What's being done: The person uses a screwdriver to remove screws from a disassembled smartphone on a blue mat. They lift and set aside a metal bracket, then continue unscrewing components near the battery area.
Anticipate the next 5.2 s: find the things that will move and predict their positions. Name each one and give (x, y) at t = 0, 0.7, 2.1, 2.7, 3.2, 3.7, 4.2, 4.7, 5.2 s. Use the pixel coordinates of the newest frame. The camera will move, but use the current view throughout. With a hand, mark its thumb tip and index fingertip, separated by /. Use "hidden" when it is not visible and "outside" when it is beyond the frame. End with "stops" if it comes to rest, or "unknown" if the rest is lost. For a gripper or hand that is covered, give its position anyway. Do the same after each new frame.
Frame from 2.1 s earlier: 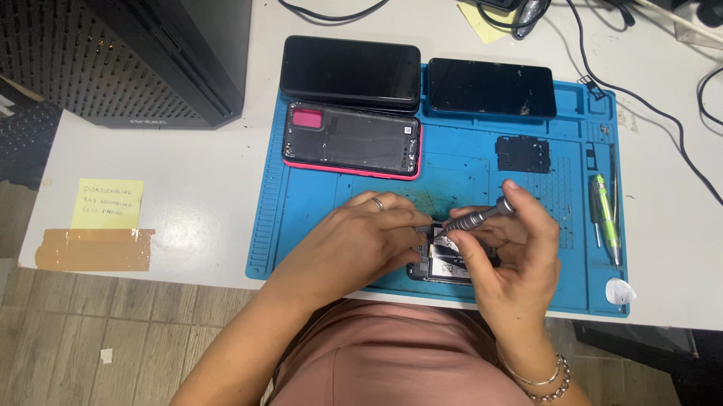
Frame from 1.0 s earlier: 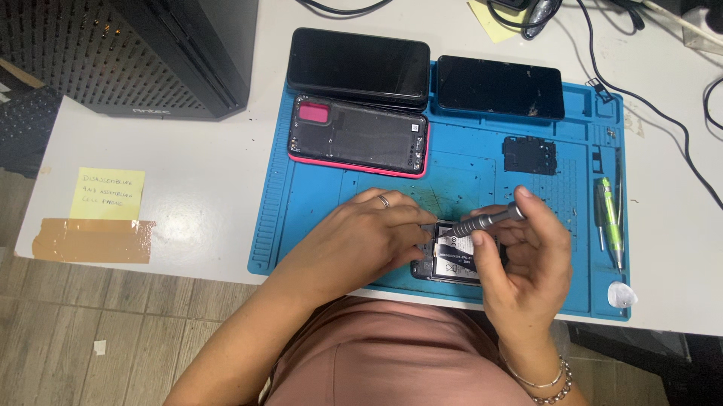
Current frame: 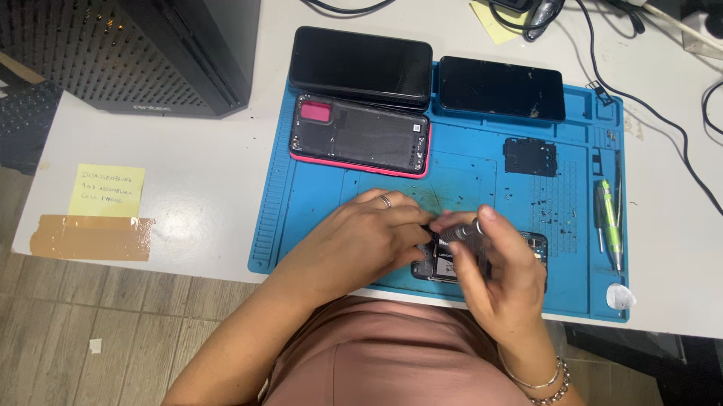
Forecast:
gray metal precision screwdriver: (462, 231) (465, 230) (464, 231) (519, 239) (564, 247) stops
left hand: (424, 255)/(428, 233) (424, 259)/(428, 243) (363, 169)/(370, 163) (385, 200)/(385, 191) (418, 184)/(410, 196) (421, 191)/(419, 192) (424, 249)/(431, 251) stops
right hand: (453, 246)/(482, 211) (465, 247)/(491, 211) (457, 242)/(490, 209) (492, 243)/(562, 219) (541, 249)/(623, 232) (545, 251)/(628, 233) (540, 250)/(626, 232) stops

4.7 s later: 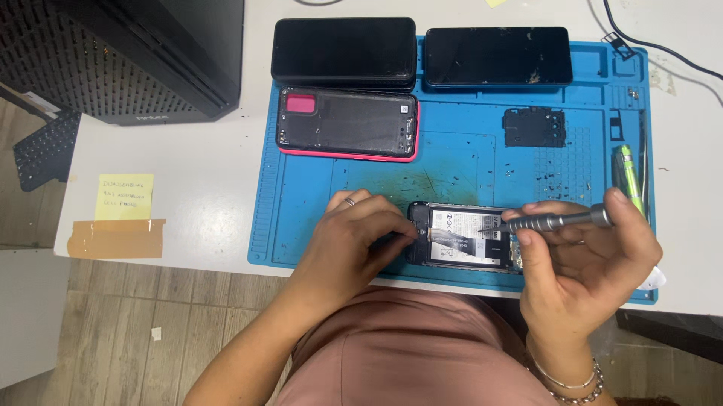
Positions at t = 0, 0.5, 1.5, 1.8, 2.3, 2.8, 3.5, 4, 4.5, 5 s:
gray metal precision screwdriver: (549, 222) (548, 223) (545, 222) (548, 222) (549, 224) (548, 224) (548, 224) (504, 222) (445, 213) (448, 214)
left hand: (410, 236)/(415, 237) (409, 236)/(414, 237) (402, 242)/(415, 239) (402, 245)/(415, 241) (400, 243)/(414, 239) (399, 247)/(416, 241) (399, 243)/(411, 241) (398, 248)/(411, 217) (399, 245)/(396, 245) (399, 243)/(396, 243)
right hand: (525, 226)/(610, 200) (524, 226)/(610, 201) (523, 227)/(605, 201) (524, 228)/(606, 202) (527, 228)/(610, 203) (526, 228)/(607, 205) (525, 228)/(607, 205) (483, 232)/(555, 194) (432, 230)/(478, 177) (434, 234)/(476, 182)

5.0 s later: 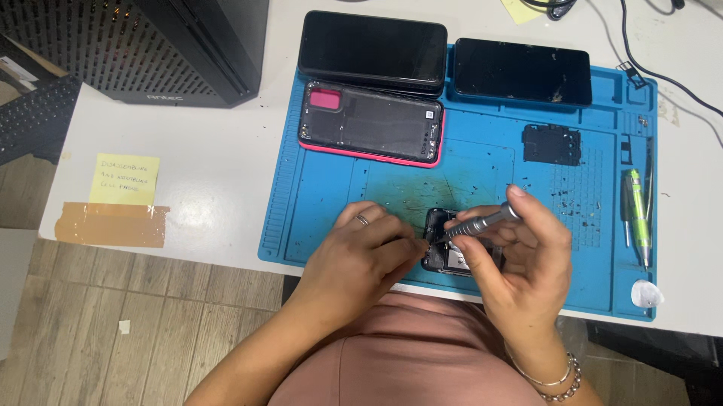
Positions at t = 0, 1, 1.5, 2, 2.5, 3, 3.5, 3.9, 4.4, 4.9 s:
gray metal precision screwdriver: (478, 224) (476, 228) (468, 229) (464, 231) (460, 236) (461, 230) (455, 235) (456, 233) (463, 232) (537, 228)
left hand: (424, 250)/(420, 249) (424, 249)/(413, 253) (422, 249)/(417, 252) (420, 245)/(415, 248) (416, 243)/(409, 247) (411, 240)/(414, 234) (371, 214)/(381, 208) (381, 209)/(380, 201) (389, 199)/(387, 208) (441, 242)/(435, 248)
right hand: (460, 243)/(512, 194) (456, 246)/(511, 204) (459, 246)/(497, 202) (449, 247)/(489, 203) (451, 251)/(483, 210) (445, 251)/(486, 206) (451, 250)/(477, 208) (445, 250)/(478, 205) (452, 251)/(489, 200) (514, 241)/(598, 195)

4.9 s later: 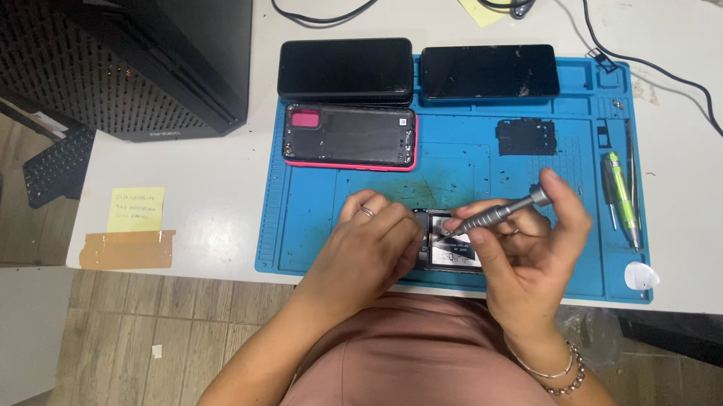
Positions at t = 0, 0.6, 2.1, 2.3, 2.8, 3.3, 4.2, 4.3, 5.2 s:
gray metal precision screwdriver: (495, 215) (497, 218) (493, 218) (493, 218) (492, 218) (494, 218) (495, 218) (494, 219) (480, 217)
left hand: (416, 238)/(409, 245) (420, 242)/(415, 251) (418, 249)/(424, 252) (417, 248)/(425, 250) (415, 246)/(424, 246) (416, 248)/(425, 243) (417, 253)/(423, 244) (416, 253)/(423, 246) (418, 245)/(415, 253)
right hand: (477, 230)/(544, 178) (479, 233)/(548, 181) (474, 234)/(540, 181) (474, 233)/(541, 180) (475, 234)/(541, 182) (476, 235)/(543, 181) (476, 234)/(544, 180) (476, 234)/(542, 181) (458, 235)/(519, 182)

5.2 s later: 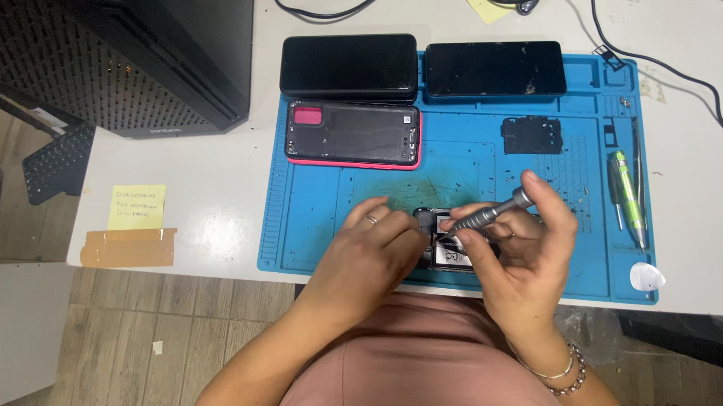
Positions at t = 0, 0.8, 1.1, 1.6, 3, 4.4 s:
gray metal precision screwdriver: (483, 217) (495, 219) (494, 219) (493, 220) (473, 227) (481, 225)
left hand: (420, 244)/(417, 252) (398, 254)/(402, 256) (414, 259)/(414, 265) (417, 260)/(421, 258) (405, 260)/(409, 246) (421, 258)/(416, 260)
right hand: (461, 234)/(524, 181) (474, 233)/(547, 183) (473, 233)/(544, 184) (471, 235)/(544, 182) (449, 249)/(507, 190) (460, 245)/(522, 190)

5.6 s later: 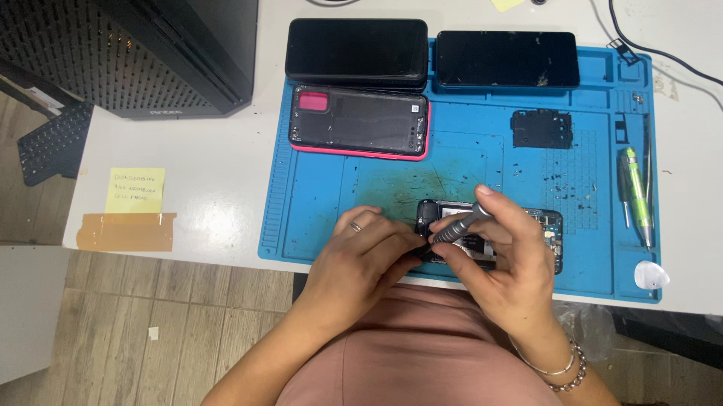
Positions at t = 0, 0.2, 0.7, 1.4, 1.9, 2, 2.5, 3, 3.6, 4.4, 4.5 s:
gray metal precision screwdriver: (458, 229) (454, 230) (452, 230) (430, 254) (435, 253) (432, 254) (427, 255) (529, 237) (578, 240) stops
left hand: (420, 254)/(423, 241) (419, 255)/(423, 241) (418, 255)/(422, 241) (395, 238)/(407, 239) (392, 238)/(409, 232) (392, 238)/(409, 232) (374, 231)/(390, 222) (379, 203)/(383, 191) (415, 174)/(410, 175) (441, 257)/(436, 263) (443, 260)/(437, 264)
right hand: (437, 250)/(482, 195) (435, 250)/(479, 195) (434, 251)/(475, 196) (431, 267)/(437, 238) (417, 269)/(442, 240) (426, 270)/(442, 234) (426, 270)/(433, 241) (502, 246)/(580, 209) (547, 245)/(634, 212) stops

